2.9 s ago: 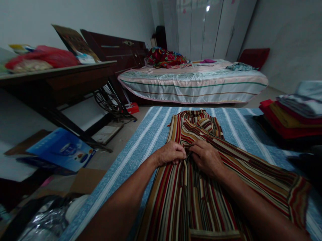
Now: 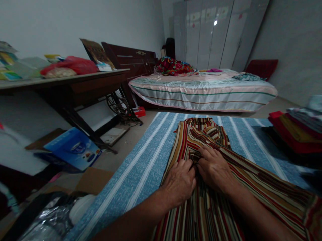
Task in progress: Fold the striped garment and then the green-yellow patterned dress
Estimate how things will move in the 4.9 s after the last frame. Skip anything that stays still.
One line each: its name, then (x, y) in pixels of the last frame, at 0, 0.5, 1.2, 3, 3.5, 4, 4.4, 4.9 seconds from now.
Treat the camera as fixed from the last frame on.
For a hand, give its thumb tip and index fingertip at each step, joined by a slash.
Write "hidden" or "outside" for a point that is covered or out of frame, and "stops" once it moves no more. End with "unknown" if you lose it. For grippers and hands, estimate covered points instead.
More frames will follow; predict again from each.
left hand: (194, 178)/(196, 173) (192, 177)/(196, 170) (194, 173)/(195, 170) (194, 168)/(195, 169) (192, 168)/(195, 169) (190, 167)/(193, 170) (193, 168)/(196, 165) (191, 168)/(193, 171)
right hand: (199, 163)/(199, 166) (196, 169)/(196, 172) (282, 223)/(276, 205) unknown

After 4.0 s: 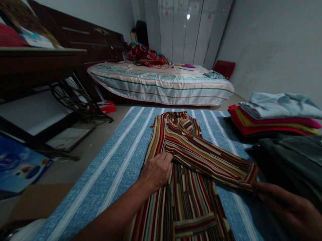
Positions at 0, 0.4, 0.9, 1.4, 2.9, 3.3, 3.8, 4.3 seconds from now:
striped long-sleeved garment: (180, 183) (180, 184) (180, 184) (179, 184) (178, 180) (178, 177) stops
left hand: (167, 162)/(170, 164) (170, 163)/(173, 159) (168, 162)/(170, 165) (169, 162)/(171, 165) (182, 153)/(179, 151) (191, 161)/(185, 144) (193, 164)/(186, 145) (192, 146)/(182, 134)
right hand: (260, 196)/(257, 186) (242, 198)/(235, 186) (239, 201)/(236, 192) (242, 200)/(237, 191) (229, 199)/(222, 190) (219, 171)/(212, 165) (206, 165)/(210, 151) (211, 162)/(215, 151)

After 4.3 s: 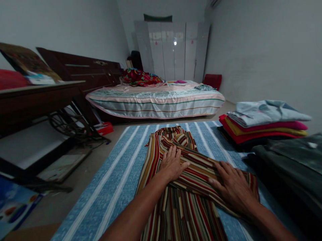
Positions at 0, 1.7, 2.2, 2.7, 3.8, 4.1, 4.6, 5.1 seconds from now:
striped long-sleeved garment: (177, 198) (179, 205) (180, 219) (176, 212) (177, 213) (175, 217) (175, 214) (175, 219)
left hand: (189, 163)/(179, 150) (173, 142)/(171, 142) (172, 143)/(172, 141) (171, 141)/(171, 139) (173, 143)/(174, 142) (167, 175)/(164, 179) (170, 188)/(161, 191) (174, 211)/(162, 211)

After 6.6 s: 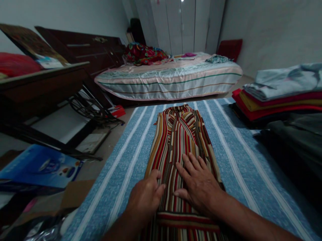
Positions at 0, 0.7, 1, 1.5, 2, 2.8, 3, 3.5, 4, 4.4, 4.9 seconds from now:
striped long-sleeved garment: (182, 182) (183, 184) (182, 186) (185, 191) (188, 211) (189, 216) (189, 213) (191, 211) (191, 214) (192, 214) (192, 210)
left hand: (161, 185)/(161, 182) (186, 199)/(181, 171) (187, 200)/(181, 169) (188, 196)/(181, 172) outside/(187, 217) outside unknown
right hand: (173, 192)/(175, 164) (182, 175)/(184, 154) (182, 189)/(185, 164) (191, 238)/(192, 194) outside outside outside outside outside outside outside

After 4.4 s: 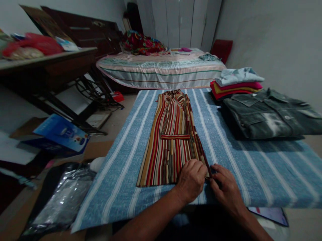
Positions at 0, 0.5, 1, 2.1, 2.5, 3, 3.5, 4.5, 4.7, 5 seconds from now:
left hand: (204, 175)/(205, 175) (206, 176)/(206, 177) (206, 175)/(205, 176) (177, 168)/(178, 171) (176, 176)/(177, 177) (173, 173)/(175, 175) (180, 177)/(180, 182) (177, 173)/(180, 176) (175, 176)/(179, 180) (176, 179)/(180, 180)
right hand: (212, 179)/(210, 180) (212, 180)/(210, 180) (211, 181)/(210, 177) (212, 179)/(207, 171) (212, 180)/(205, 176) (211, 180)/(207, 178) (211, 179)/(207, 177) (213, 180)/(207, 176) (213, 181)/(207, 178) (213, 181)/(207, 180)

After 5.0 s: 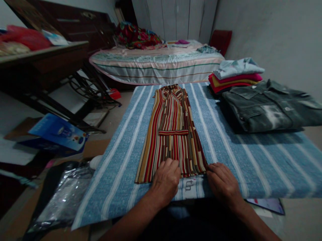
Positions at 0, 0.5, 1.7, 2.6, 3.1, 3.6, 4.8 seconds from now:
right hand: (211, 175)/(205, 175) (211, 175)/(202, 169) (209, 175)/(201, 170) (210, 175)/(203, 170) (215, 176)/(212, 166) (209, 174)/(203, 170) (206, 171)/(202, 173)

